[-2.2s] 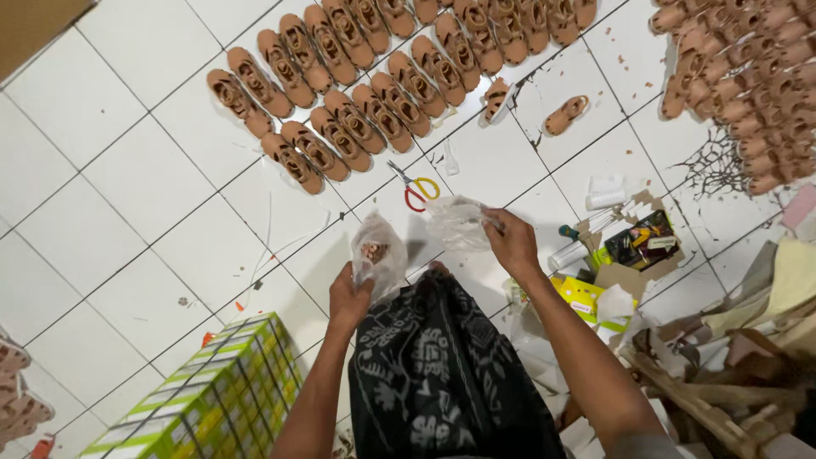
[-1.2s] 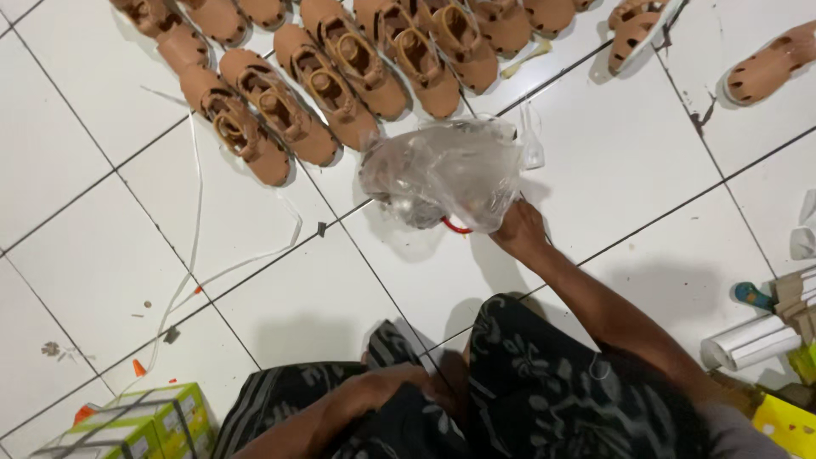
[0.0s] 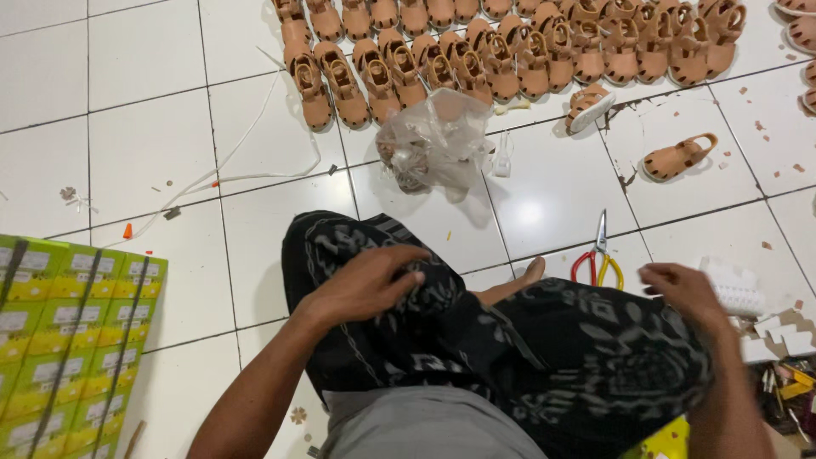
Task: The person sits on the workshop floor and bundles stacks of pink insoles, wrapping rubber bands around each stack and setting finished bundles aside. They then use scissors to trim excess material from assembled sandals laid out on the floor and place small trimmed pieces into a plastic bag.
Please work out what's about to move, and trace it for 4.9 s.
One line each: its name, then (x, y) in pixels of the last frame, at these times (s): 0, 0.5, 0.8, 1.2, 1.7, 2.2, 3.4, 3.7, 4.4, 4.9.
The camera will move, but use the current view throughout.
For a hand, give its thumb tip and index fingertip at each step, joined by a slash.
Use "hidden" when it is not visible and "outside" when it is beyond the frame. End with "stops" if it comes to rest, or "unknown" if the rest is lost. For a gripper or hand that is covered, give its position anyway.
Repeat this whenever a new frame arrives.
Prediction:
large clear plastic bag of flower pieces: (433, 133) (418, 125) (411, 64) (459, 87) (387, 189) (278, 312) (429, 254) (426, 270) (385, 237) (329, 201)
crumpled clear plastic bag: (456, 172) (456, 172) (456, 172) (456, 172) (456, 172) (494, 138) (555, 163) stops
left hand: (414, 277)/(419, 255) (349, 197)/(353, 189) (372, 190)/(367, 176) (393, 174)/(395, 159) (287, 202)/(316, 185) (241, 292)/(259, 268) (341, 245)/(369, 238) (342, 252)/(364, 244) (305, 219)/(336, 220) (288, 211)/(272, 206)
right hand: (636, 273)/(641, 271) (428, 126)/(447, 131) (417, 41)/(428, 64) outside/(456, 15) (507, 81)/(517, 74) (521, 123)/(524, 113) (375, 255)/(351, 222) (369, 274)/(344, 239) (333, 240)/(321, 226) (335, 192)/(329, 185)

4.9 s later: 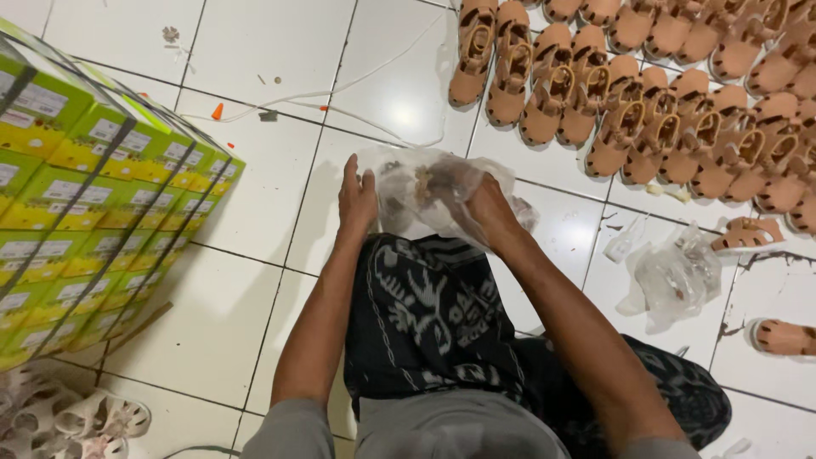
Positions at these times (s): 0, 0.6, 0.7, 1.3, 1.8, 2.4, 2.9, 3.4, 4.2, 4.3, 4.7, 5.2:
large clear plastic bag of flower pieces: (431, 194) (441, 173) (440, 175) (429, 178) (354, 182) (324, 194) (347, 194) stops
small plastic bag of metal studs: (520, 214) (520, 214) (520, 214) (520, 214) (520, 214) (520, 214) (510, 230) (554, 283) (625, 331) (624, 319) (621, 282) (604, 312)
handful of brown flower pieces: (436, 181) (458, 170) (461, 171) (515, 176) (478, 182) (490, 179) stops
left hand: (380, 172)/(365, 152) (432, 208)/(411, 148) (433, 206)/(419, 149) (376, 195)/(393, 162) (311, 190)/(314, 171) (286, 215)/(279, 200) (365, 275)/(356, 267) (513, 290)/(514, 263) (581, 284)/(570, 266) (592, 274)/(579, 260) (565, 258)/(556, 250) (552, 276)/(565, 256)
right hand: (442, 190)/(440, 177) (457, 176)/(453, 162) (458, 176)/(453, 163) (525, 178)/(526, 163) (477, 184)/(486, 168) (445, 226)/(441, 217) (505, 243)/(515, 219) (542, 282)/(544, 263) (598, 289)/(590, 267) (609, 284)/(594, 261) (579, 256)/(593, 251) (577, 274)/(580, 259)

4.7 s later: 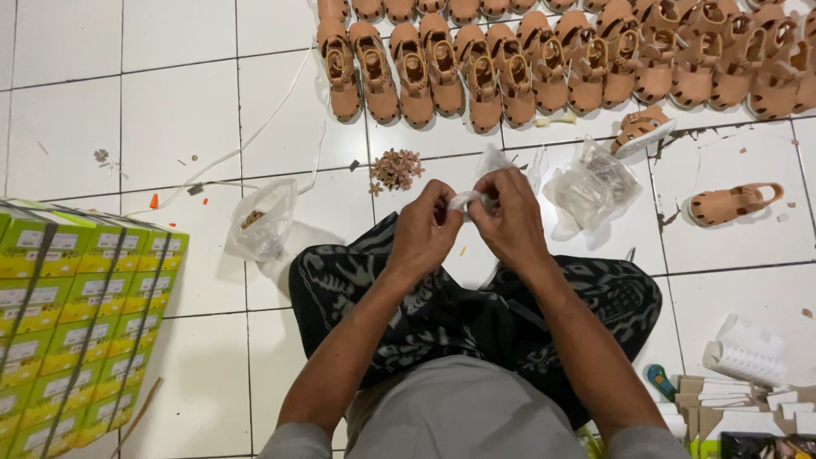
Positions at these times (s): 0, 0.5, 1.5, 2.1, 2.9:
small plastic bag of metal studs: (472, 199) (444, 226) (471, 220) (458, 238) (470, 249)
left hand: (459, 205)/(450, 202) (449, 224)/(455, 204) (438, 205)/(442, 208) (435, 220)/(442, 229) (427, 245)/(440, 237)
right hand: (475, 200)/(484, 191) (461, 212)/(462, 200) (518, 217)/(510, 208) (454, 257)/(455, 237) (516, 186)/(540, 170)

